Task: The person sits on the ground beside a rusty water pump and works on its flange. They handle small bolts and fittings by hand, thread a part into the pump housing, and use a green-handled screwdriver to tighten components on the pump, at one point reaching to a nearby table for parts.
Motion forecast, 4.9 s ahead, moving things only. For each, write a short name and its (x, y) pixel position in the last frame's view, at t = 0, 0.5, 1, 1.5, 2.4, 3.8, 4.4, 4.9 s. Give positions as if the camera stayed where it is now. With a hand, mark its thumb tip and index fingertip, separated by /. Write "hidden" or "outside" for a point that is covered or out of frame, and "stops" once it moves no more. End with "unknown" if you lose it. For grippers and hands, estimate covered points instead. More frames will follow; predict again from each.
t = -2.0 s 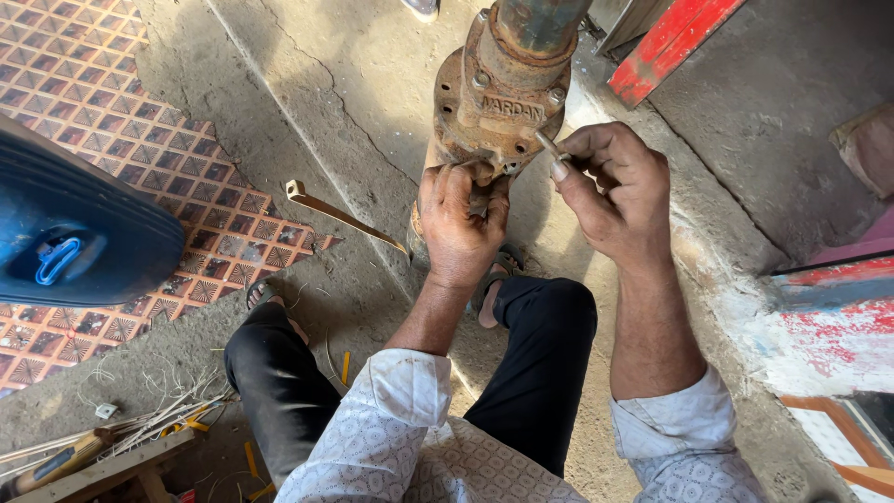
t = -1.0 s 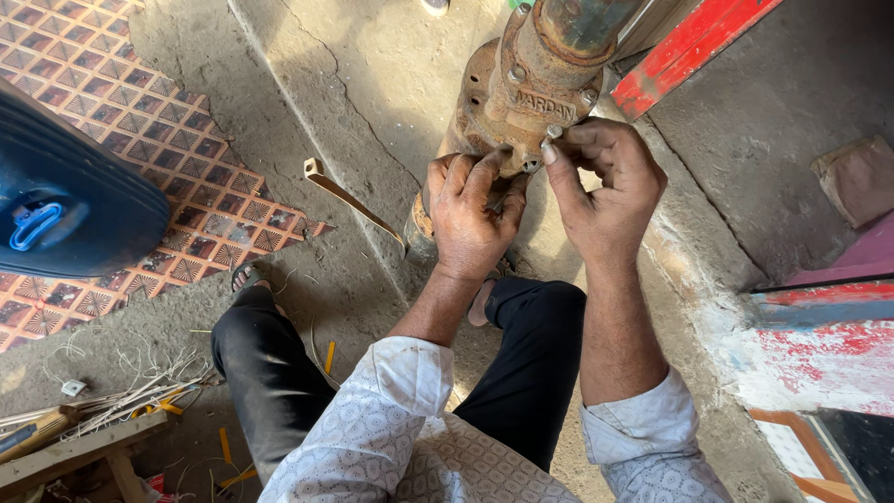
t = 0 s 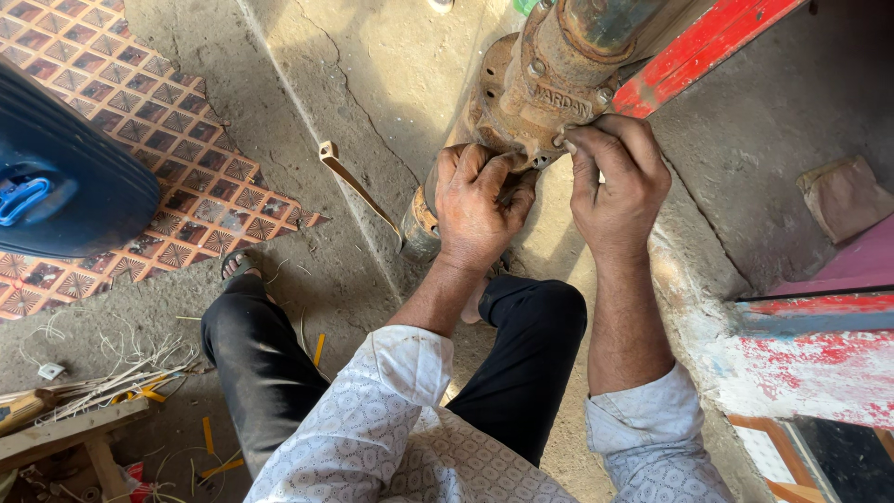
metal strap with threaded end: (539, 162) (543, 161) (544, 158) (543, 159) (550, 158) (585, 151) stops
left hand: (528, 184)/(520, 161) (532, 185)/(523, 159) (530, 183)/(520, 159) (528, 185)/(517, 159) (537, 183)/(525, 158) (573, 174)/(554, 156) stops
right hand: (570, 140)/(574, 132) (573, 139)/(581, 138) (572, 137)/(578, 135) (564, 145)/(573, 129) (572, 138)/(581, 135) (617, 111)/(631, 127) (617, 110)/(631, 136) (615, 107)/(628, 140)

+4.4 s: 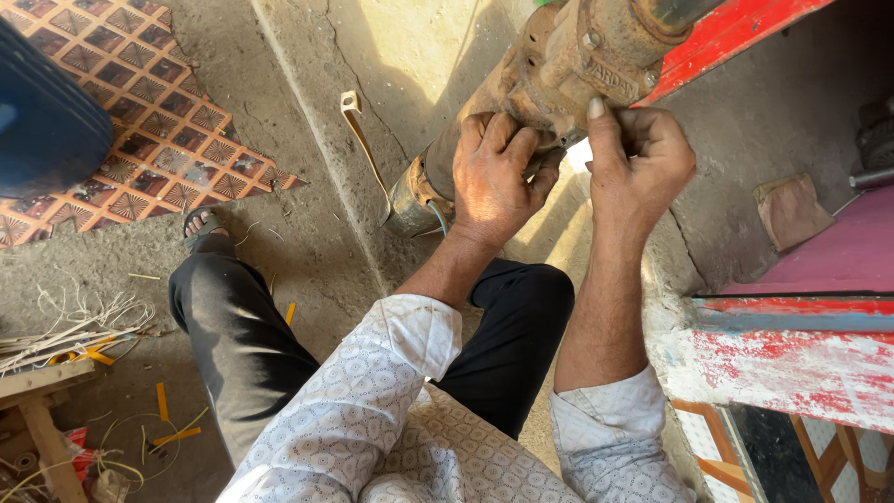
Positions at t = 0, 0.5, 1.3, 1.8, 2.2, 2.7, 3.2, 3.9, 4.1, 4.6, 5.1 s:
metal strap with threaded end: (571, 138) (568, 140) (563, 140) (560, 144) (556, 144) (554, 144) (552, 144) (556, 143) (558, 144) (564, 144) (547, 147)
left hand: (556, 159)/(541, 140) (553, 163)/(538, 140) (549, 160)/(533, 143) (543, 164)/(530, 145) (544, 167)/(531, 145) (541, 162)/(532, 143) (538, 162)/(529, 142) (543, 167)/(530, 143) (544, 169)/(531, 145) (550, 167)/(534, 144) (536, 169)/(525, 144)
right hand: (600, 107)/(609, 133) (597, 105)/(606, 136) (595, 106)/(607, 122) (590, 112)/(598, 122) (592, 110)/(602, 126) (585, 102)/(599, 126) (578, 102)/(596, 123) (576, 106)/(597, 127) (580, 104)/(593, 129) (587, 109)/(606, 131) (571, 120)/(589, 129)

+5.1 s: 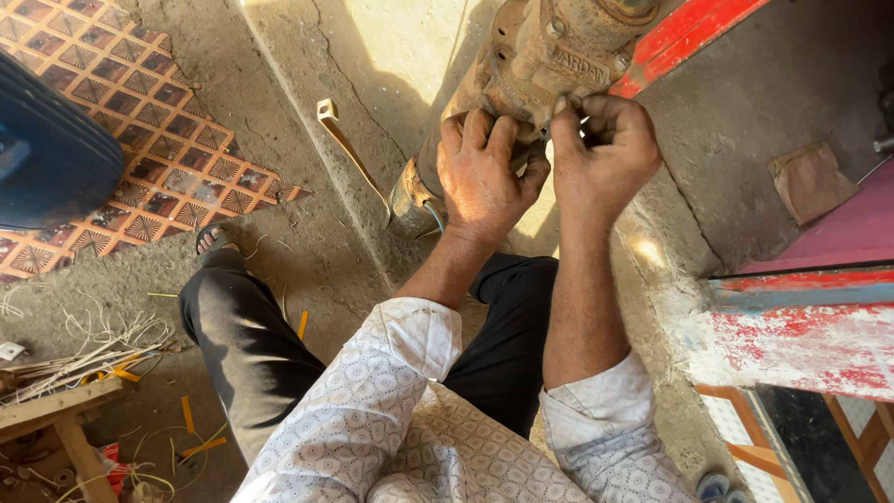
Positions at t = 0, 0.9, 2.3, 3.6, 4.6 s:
steel hex bolt: (564, 103) (526, 106) hidden hidden hidden
metal strap with threaded end: (543, 133) (510, 133) hidden (528, 141) (565, 132)
left hand: (534, 156)/(521, 132) (492, 158)/(491, 117) (516, 96)/(488, 93) (502, 151)/(461, 84) (558, 175)/(553, 138)
right hand: (565, 103)/(584, 111) (501, 147)/(518, 144) (477, 128)/(492, 143) (610, 122)/(602, 118) (613, 126)/(609, 107)

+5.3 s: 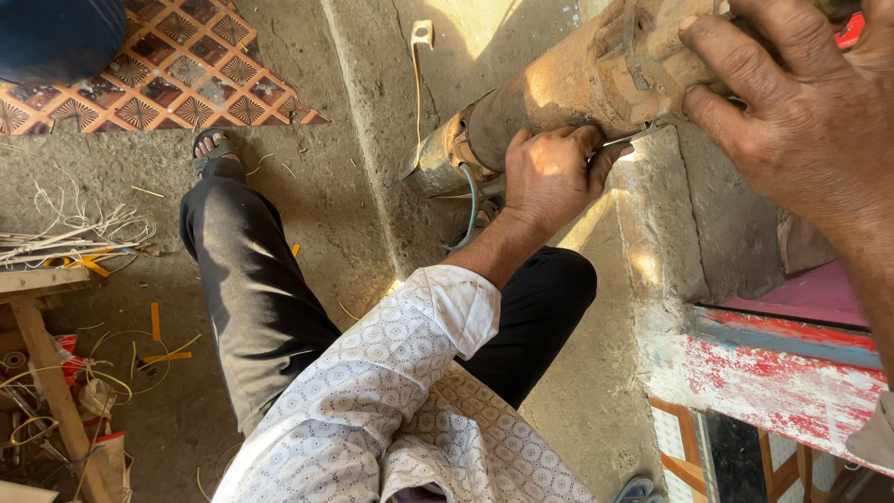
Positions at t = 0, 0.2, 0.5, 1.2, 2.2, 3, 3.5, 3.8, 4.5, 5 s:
metal strap with threaded end: (640, 133) (648, 127) (644, 124) (638, 129) (638, 151) (638, 143) hidden hidden hidden hidden
left hand: (624, 153)/(597, 154) (615, 152)/(595, 150) (616, 149)/(586, 153) (606, 148)/(585, 147) (613, 170)/(587, 166) (606, 162)/(589, 163) (638, 157)/(639, 114) (632, 132)/(621, 91) (594, 94)/(562, 79) (592, 90)/(552, 74)
right hand: (714, 112)/(713, 99) (712, 102)/(715, 91) (712, 107)/(718, 92) (695, 97)/(694, 97) (702, 120)/(698, 120) (690, 113)/(698, 108) (677, 152)/(705, 161) (513, 181)/(551, 151) (497, 130)/(537, 104) (487, 122)/(518, 108)

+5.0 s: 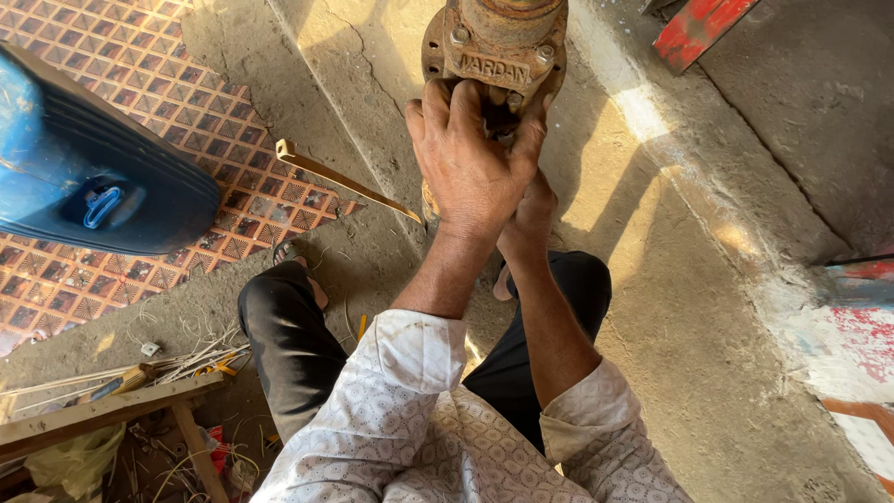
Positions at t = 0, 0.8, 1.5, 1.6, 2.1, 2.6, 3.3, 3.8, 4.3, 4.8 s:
steel hex bolt: (514, 101) (520, 100) (512, 110) (510, 112) (503, 121) (485, 169) (467, 214) (496, 219) (525, 223) (531, 232)
metal strap with threaded end: hidden hidden hidden hidden hidden (517, 160) (534, 227) (530, 212) (541, 220) (545, 231)
left hand: (533, 112)/(492, 114) (539, 106)/(503, 112) (540, 125)/(523, 114) (538, 123)/(529, 115) (524, 118)/(505, 111) (503, 182)/(499, 165) (475, 219)/(487, 200) (496, 196)/(510, 181) (517, 226)/(534, 206) (519, 237)/(531, 223)
right hand: (468, 171)/(495, 148) (475, 172)/(500, 157) (482, 177)/(508, 157) (484, 179)/(511, 159) (489, 186)/(509, 189) (501, 186)/(507, 187) (507, 243)/(517, 236) (514, 250)/(543, 221) (527, 232)/(551, 224) (524, 251)/(555, 223)

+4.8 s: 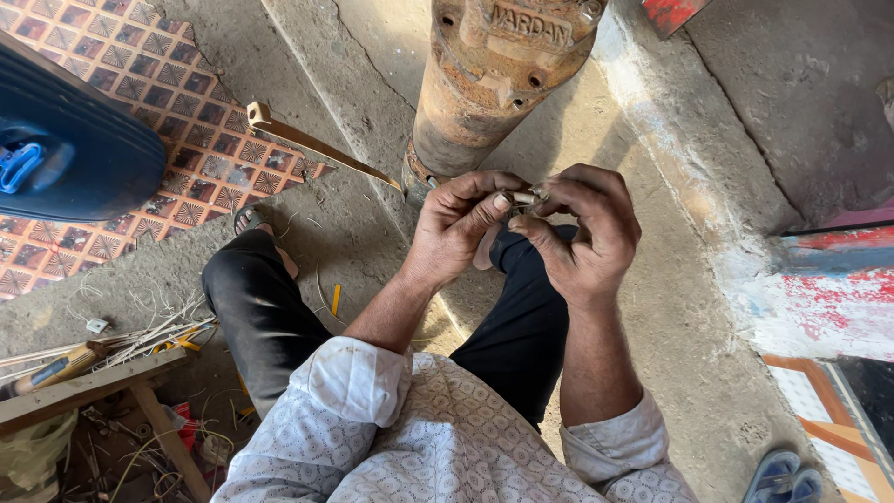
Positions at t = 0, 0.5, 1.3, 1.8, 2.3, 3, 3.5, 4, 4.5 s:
steel hex bolt: (521, 197) (532, 199) (531, 206) (532, 210) (537, 216) (526, 208) (546, 213) (522, 196) (529, 205)
metal strap with threaded end: (538, 197) (543, 197) (540, 206) (542, 210) (543, 216) (544, 220) (552, 213) (538, 195) (538, 206)
left hand: (506, 203)/(519, 187) (512, 200)/(523, 186) (511, 204)/(520, 193) (516, 206)/(523, 197) (513, 212)/(523, 198) (504, 206)/(507, 184) (519, 215)/(535, 199) (503, 203)/(516, 189) (508, 212)/(511, 201)
right hand: (515, 218)/(550, 187) (536, 216)/(559, 189) (532, 219)/(550, 190) (535, 224)/(552, 198) (535, 229)/(551, 205) (518, 218)/(533, 215) (518, 210)/(542, 210) (513, 206)/(535, 188) (519, 218)/(539, 195)

